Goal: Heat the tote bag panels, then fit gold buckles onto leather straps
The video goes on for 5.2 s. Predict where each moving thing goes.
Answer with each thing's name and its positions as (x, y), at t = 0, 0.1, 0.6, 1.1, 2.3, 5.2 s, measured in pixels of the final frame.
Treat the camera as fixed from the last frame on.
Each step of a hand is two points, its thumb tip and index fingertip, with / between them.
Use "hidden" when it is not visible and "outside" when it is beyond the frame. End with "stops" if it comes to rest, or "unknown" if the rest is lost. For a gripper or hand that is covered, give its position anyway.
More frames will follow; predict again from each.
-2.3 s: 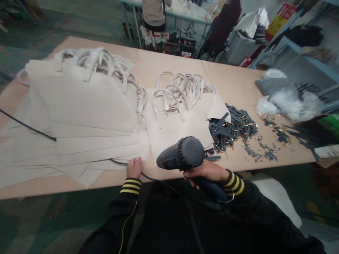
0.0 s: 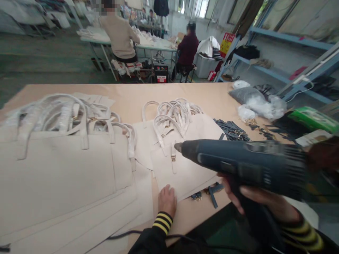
dark blue heat gun: (246, 164) (207, 153) (171, 143) (213, 124) (207, 204) (210, 130)
left hand: (173, 196)/(173, 190) (173, 199)/(174, 193) (165, 199)/(165, 195) (166, 193)/(166, 192) (151, 210)/(153, 207) unknown
right hand: (229, 181)/(215, 174) (208, 176)/(200, 171) (173, 160)/(174, 160) (210, 138)/(212, 140) (219, 235)/(213, 227) (204, 145)/(206, 147)

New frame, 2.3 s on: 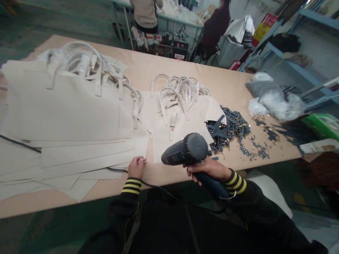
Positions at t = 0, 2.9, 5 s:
dark blue heat gun: (185, 151) (206, 97) hidden
right hand: (188, 169)/(186, 168) (197, 109)/(199, 113) unknown

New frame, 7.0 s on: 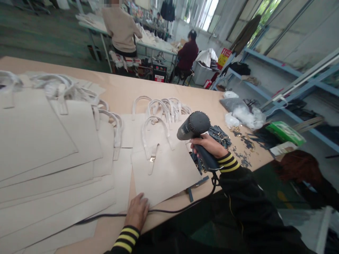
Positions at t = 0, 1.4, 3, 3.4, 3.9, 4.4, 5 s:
dark blue heat gun: (194, 126) (172, 202) (199, 153) (227, 158) (159, 141) (150, 134) (187, 115)
cream tote panel with handle: hidden hidden (149, 136) (156, 137) (147, 168) (144, 171) (152, 168)
left hand: (145, 205)/(146, 202) (124, 185)/(126, 186) unknown
right hand: (190, 142)/(193, 145) (180, 229)/(176, 225) (192, 171)/(184, 167) (217, 172)/(205, 165) (158, 160)/(154, 158) (145, 149)/(147, 150) (185, 127)/(186, 131)

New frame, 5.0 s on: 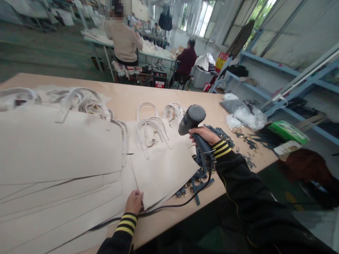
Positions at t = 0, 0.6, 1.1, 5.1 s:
dark blue heat gun: (192, 119) (217, 173) (186, 196) (188, 130)
cream tote panel with handle: (162, 171) (167, 175) stops
left hand: (142, 192)/(140, 194) (140, 209)/(141, 210) (136, 192)/(135, 194) unknown
right hand: (190, 131)/(191, 134) (219, 194)/(214, 193) (194, 221)/(191, 220) (182, 142)/(184, 143)

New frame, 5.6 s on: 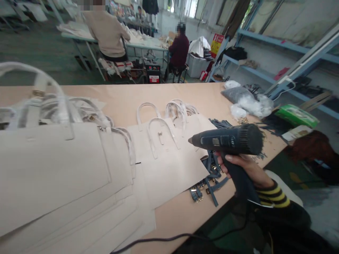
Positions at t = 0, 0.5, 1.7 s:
dark blue heat gun: (229, 140) (200, 129) (176, 163)
right hand: (224, 156)/(217, 154) (195, 143)/(198, 145) (180, 183)/(180, 184)

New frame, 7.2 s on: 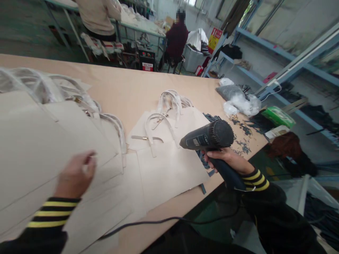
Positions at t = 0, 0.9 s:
dark blue heat gun: (208, 137) (217, 193)
left hand: (100, 157)/(99, 152) (139, 188)/(138, 188)
right hand: (208, 153)/(204, 152) (226, 222)/(224, 224)

